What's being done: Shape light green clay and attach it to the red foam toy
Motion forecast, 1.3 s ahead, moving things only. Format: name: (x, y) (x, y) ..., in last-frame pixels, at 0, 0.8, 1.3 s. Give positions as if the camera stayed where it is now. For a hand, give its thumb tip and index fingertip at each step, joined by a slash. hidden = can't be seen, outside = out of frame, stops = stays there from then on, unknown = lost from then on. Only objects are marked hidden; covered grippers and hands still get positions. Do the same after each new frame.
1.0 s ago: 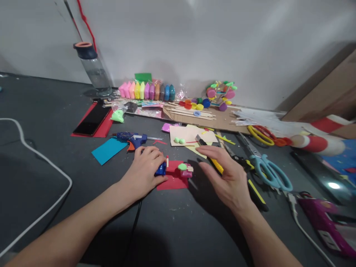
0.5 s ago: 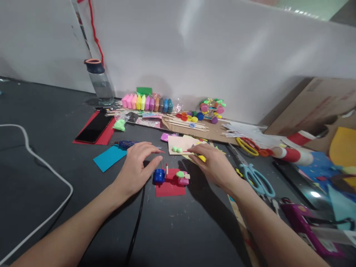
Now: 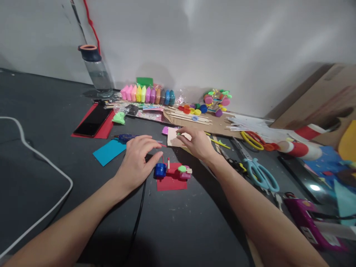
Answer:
light green clay piece: (180, 137) (184, 130) (184, 125)
right hand: (174, 138)/(175, 131) (178, 132)/(179, 127) (178, 127)/(180, 121)

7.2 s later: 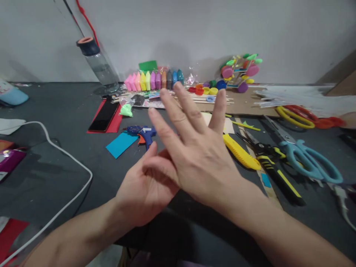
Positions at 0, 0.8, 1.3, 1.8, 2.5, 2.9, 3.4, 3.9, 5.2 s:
light green clay piece: hidden (195, 185) (205, 193) (202, 183) (199, 180) (198, 181) (202, 185) (202, 186) (204, 188)
left hand: (159, 143)/(176, 140) (193, 170)/(215, 158) (217, 201)/(223, 198) (200, 190)/(207, 190) (201, 187)/(209, 181) (201, 186)/(208, 191) (208, 184)/(210, 193) (209, 184)/(207, 194) (211, 188)/(203, 199)
right hand: (142, 157)/(145, 112) (193, 188)/(184, 180) (210, 201)/(195, 183) (199, 184)/(196, 174) (201, 178)/(199, 177) (199, 177)/(199, 179) (197, 196)/(190, 176) (197, 199)/(187, 178) (197, 203)/(188, 181)

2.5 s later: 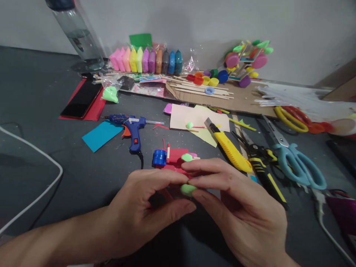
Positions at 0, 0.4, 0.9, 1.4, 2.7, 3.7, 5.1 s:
light green clay piece: (188, 190) (186, 189) (190, 198) (190, 201) (193, 204) (195, 208) (187, 196)
left hand: (189, 197)/(199, 190) (190, 195)/(196, 200) (199, 198)/(200, 208) (199, 200)/(196, 210) (202, 206)/(190, 215) (205, 210)/(188, 215) (198, 194)/(193, 205)
right hand: (191, 188)/(188, 189) (187, 187)/(187, 192) (183, 213)/(177, 188) (183, 219)/(173, 191) (182, 225)/(173, 195) (185, 237)/(175, 204) (173, 228)/(173, 169)

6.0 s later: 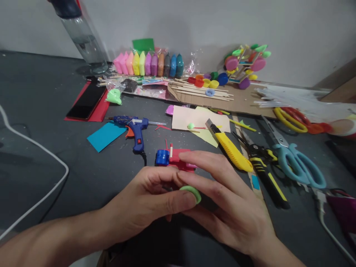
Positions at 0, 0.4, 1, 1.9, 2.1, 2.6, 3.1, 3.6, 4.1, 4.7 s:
light green clay piece: (191, 194) (191, 192) (187, 187) (186, 188) (187, 189) (186, 186) (189, 188) (188, 188) (189, 191) (190, 195)
left hand: (202, 195)/(204, 199) (201, 194)/(198, 201) (196, 186)/(199, 205) (197, 187)/(192, 209) (198, 190)/(196, 207) (198, 185)/(194, 188) (201, 191)/(202, 197) (197, 185)/(194, 205) (198, 187)/(200, 202) (200, 196)/(199, 204)
right hand: (181, 204)/(177, 175) (180, 202)/(180, 173) (184, 197)/(181, 174) (194, 222)/(179, 171) (186, 218)/(178, 172) (179, 198)/(186, 180) (183, 196)/(180, 176) (186, 198)/(183, 172) (184, 207)/(180, 171) (185, 207)/(178, 179)

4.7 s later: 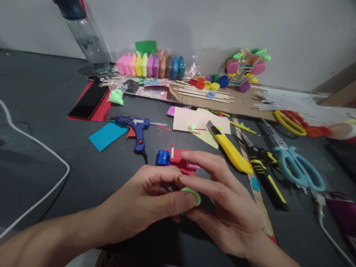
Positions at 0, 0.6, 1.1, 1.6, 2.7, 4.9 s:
light green clay piece: (192, 195) (194, 198) (195, 201) (193, 196) (194, 194) (203, 161)
left hand: (202, 196)/(200, 204) (201, 198)/(198, 206) (205, 204)/(194, 207) (200, 187)/(195, 207) (199, 180)/(200, 197) unknown
right hand: (187, 207)/(180, 179) (187, 209)/(183, 185) (184, 218)/(186, 195) (189, 204)/(190, 186) (187, 199)/(189, 184) (202, 164)/(199, 155)

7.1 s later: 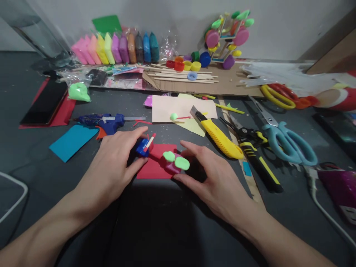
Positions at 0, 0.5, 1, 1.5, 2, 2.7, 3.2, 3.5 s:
light green clay piece: (182, 163) (174, 172) (170, 169) (171, 170) (170, 168) (172, 171) stops
red foam toy with blue and pink caps: (159, 157) (155, 160) (153, 160) stops
left hand: (145, 153)/(148, 130) (146, 166)/(148, 167) (156, 169)/(156, 170) (156, 169)/(156, 171) (158, 172)/(157, 175) (165, 184)/(166, 186) (167, 181)/(162, 189) (164, 181)/(170, 172)
right hand: (176, 172)/(179, 144) (180, 181)/(177, 166) (180, 175)/(173, 172) (178, 176)/(173, 175) (180, 175)/(171, 175) (182, 178)/(177, 181) (183, 178)/(177, 180) (184, 179)/(177, 174)

